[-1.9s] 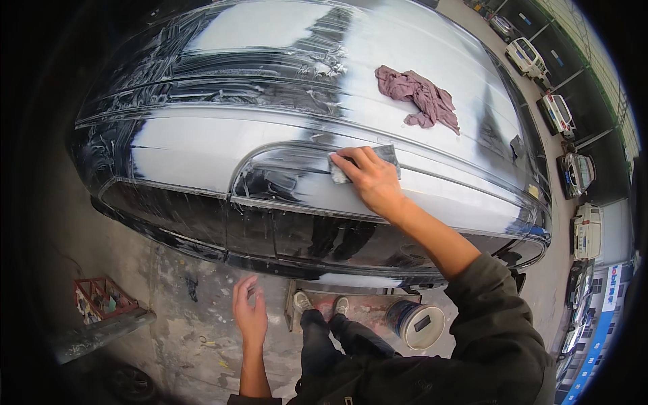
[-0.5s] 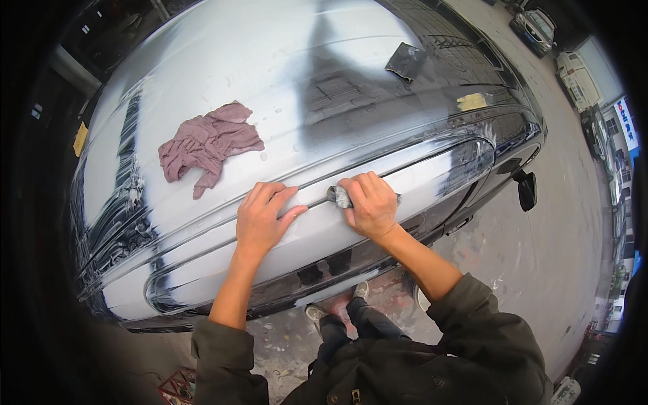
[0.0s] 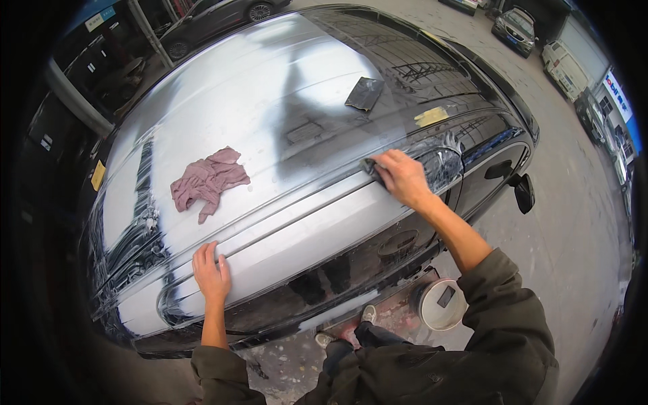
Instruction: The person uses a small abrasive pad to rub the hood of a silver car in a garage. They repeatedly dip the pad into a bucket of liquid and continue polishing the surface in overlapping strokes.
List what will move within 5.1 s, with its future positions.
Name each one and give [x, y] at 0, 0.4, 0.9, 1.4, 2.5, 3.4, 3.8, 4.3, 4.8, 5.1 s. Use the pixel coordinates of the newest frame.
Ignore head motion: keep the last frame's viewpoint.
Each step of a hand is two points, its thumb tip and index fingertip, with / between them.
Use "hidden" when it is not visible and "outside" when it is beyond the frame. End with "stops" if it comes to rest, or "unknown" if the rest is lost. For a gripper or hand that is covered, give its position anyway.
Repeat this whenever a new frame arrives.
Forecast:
dark grey sandpaper pad: [375, 168] [327, 198] [420, 152] [435, 154] [268, 189] [218, 231] [227, 224] [167, 252] [167, 254] [214, 230]
left hand: [225, 258]/[217, 241] [219, 265]/[213, 247] [216, 266]/[209, 247] [214, 265]/[208, 245] [230, 259]/[222, 242] [235, 253]/[225, 243] [158, 291]/[150, 284] stops
right hand: [380, 172]/[372, 159] [323, 208]/[318, 195] [396, 168]/[397, 149] [414, 169]/[412, 150] [264, 200]/[265, 181] [221, 230]/[217, 228] [227, 224]/[223, 223] [175, 256]/[172, 255] [172, 255]/[170, 253] [217, 228]/[209, 229]

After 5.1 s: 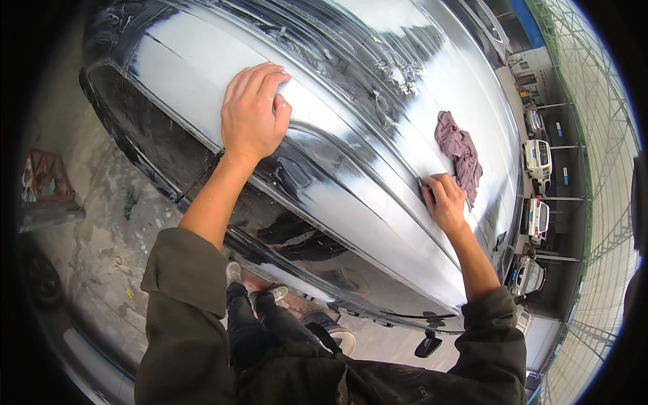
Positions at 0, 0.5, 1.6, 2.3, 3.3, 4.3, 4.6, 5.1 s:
dark grey sandpaper pad: [423, 184] [292, 43] [296, 50] [458, 234] [468, 251] [484, 283] [480, 278] [489, 280]
left hand: [277, 97]/[288, 76] [282, 100]/[290, 82] [284, 101]/[289, 84] [271, 98]/[282, 77] [381, 190]/[394, 175] [365, 170]/[376, 154] stops
right hand: [422, 184]/[425, 180] [292, 56]/[298, 49] [293, 55]/[301, 51] [456, 234]/[461, 235] [462, 251]/[467, 252] [480, 275]/[483, 275] [480, 277]/[483, 277] [485, 283]/[488, 282]

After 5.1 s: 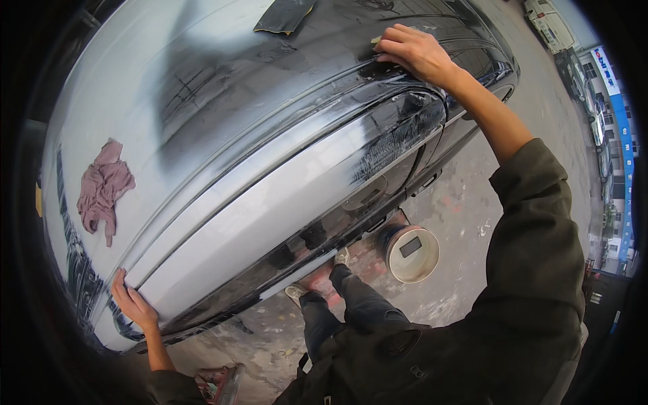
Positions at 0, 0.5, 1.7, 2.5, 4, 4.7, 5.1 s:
dark grey sandpaper pad: [379, 48] [347, 69] hidden [333, 76] [356, 166] [323, 92] [308, 100]
left hand: [128, 288]/[120, 271] [127, 290]/[119, 273] [128, 288]/[120, 272] [130, 288]/[122, 271] [232, 207]/[215, 198] [165, 231]/[159, 226] [163, 235]/[157, 226]
right hand: [379, 58]/[383, 50] [346, 71]/[348, 63] [238, 135]/[235, 132] [330, 80]/[334, 70] [345, 175]/[338, 159] [336, 88]/[323, 89] [323, 97]/[310, 96]

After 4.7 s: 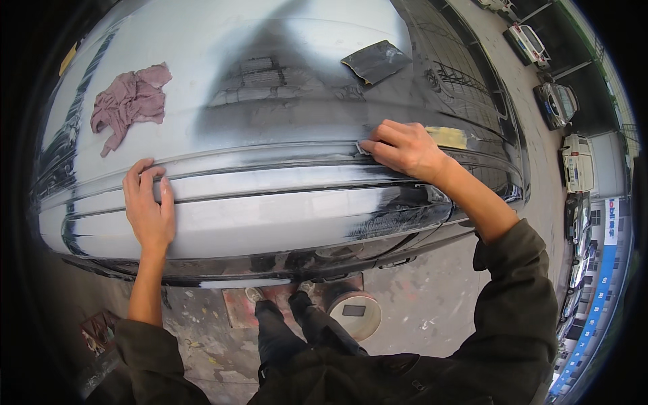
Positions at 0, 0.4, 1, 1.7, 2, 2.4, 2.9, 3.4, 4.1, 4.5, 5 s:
dark grey sandpaper pad: [363, 148] [348, 147] [407, 142] [374, 142] [312, 142] [373, 145] [377, 146] [363, 145] [324, 145] [335, 143] [200, 152]
right hand: [376, 151]/[365, 145] [361, 151]/[352, 146] [402, 146]/[407, 137] [366, 144]/[378, 139] [320, 141]/[330, 139] [383, 147]/[377, 142] [392, 148]/[374, 142] [373, 152]/[360, 143] [338, 147]/[323, 144] [341, 145]/[329, 141] [223, 150]/[219, 148]

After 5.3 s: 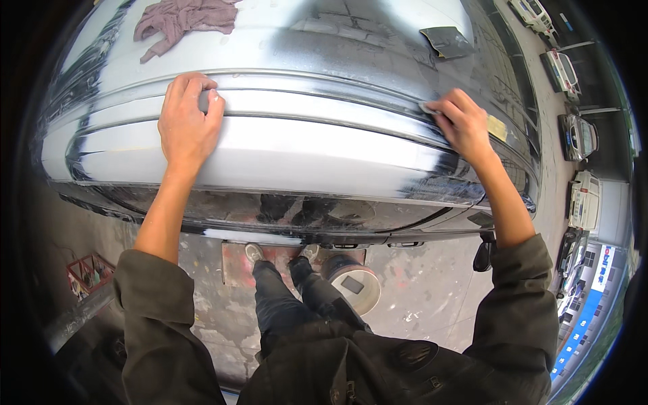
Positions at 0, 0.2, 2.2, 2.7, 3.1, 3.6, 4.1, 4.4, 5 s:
dark grey sandpaper pad: [428, 107] [504, 144] [357, 291] [422, 240] [417, 99] [227, 107] [363, 108] [380, 111] [465, 111]
left hand: [210, 95]/[209, 87] [219, 86]/[214, 77] [410, 39]/[426, 25] [381, 140]/[394, 113] [165, 113]/[173, 89] [116, 125]/[121, 105] [112, 126]/[116, 105] stops
right hand: [435, 113]/[431, 108] [498, 145]/[502, 141] [359, 288]/[358, 285] [434, 235]/[427, 219] [421, 95]/[414, 88] [233, 141]/[226, 89] [358, 134]/[357, 100] [381, 126]/[377, 97] [467, 118]/[470, 112]

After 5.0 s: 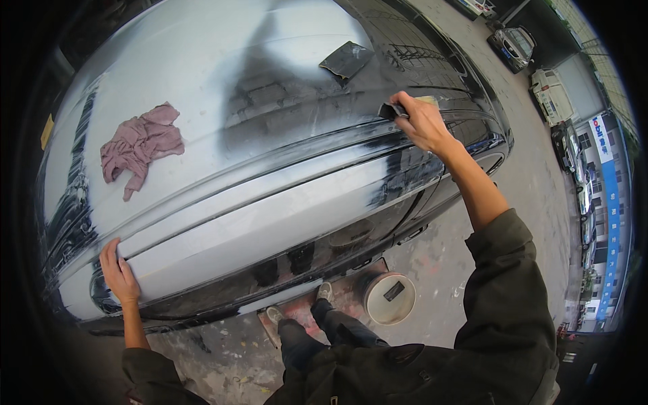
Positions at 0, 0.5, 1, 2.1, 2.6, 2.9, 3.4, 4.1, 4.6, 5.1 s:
dark grey sandpaper pad: [392, 110] [332, 134] [376, 121] [399, 117] [345, 128] [251, 158] [331, 127] [276, 138] [364, 120] [204, 181]
right hand: [396, 115]/[396, 108] [326, 144]/[331, 132] [363, 131]/[369, 116] [386, 127]/[394, 110] [333, 140]/[344, 122] [243, 170]/[250, 154] [315, 142]/[324, 122] [270, 162]/[282, 126] [349, 132]/[365, 113] [207, 187]/[199, 174]

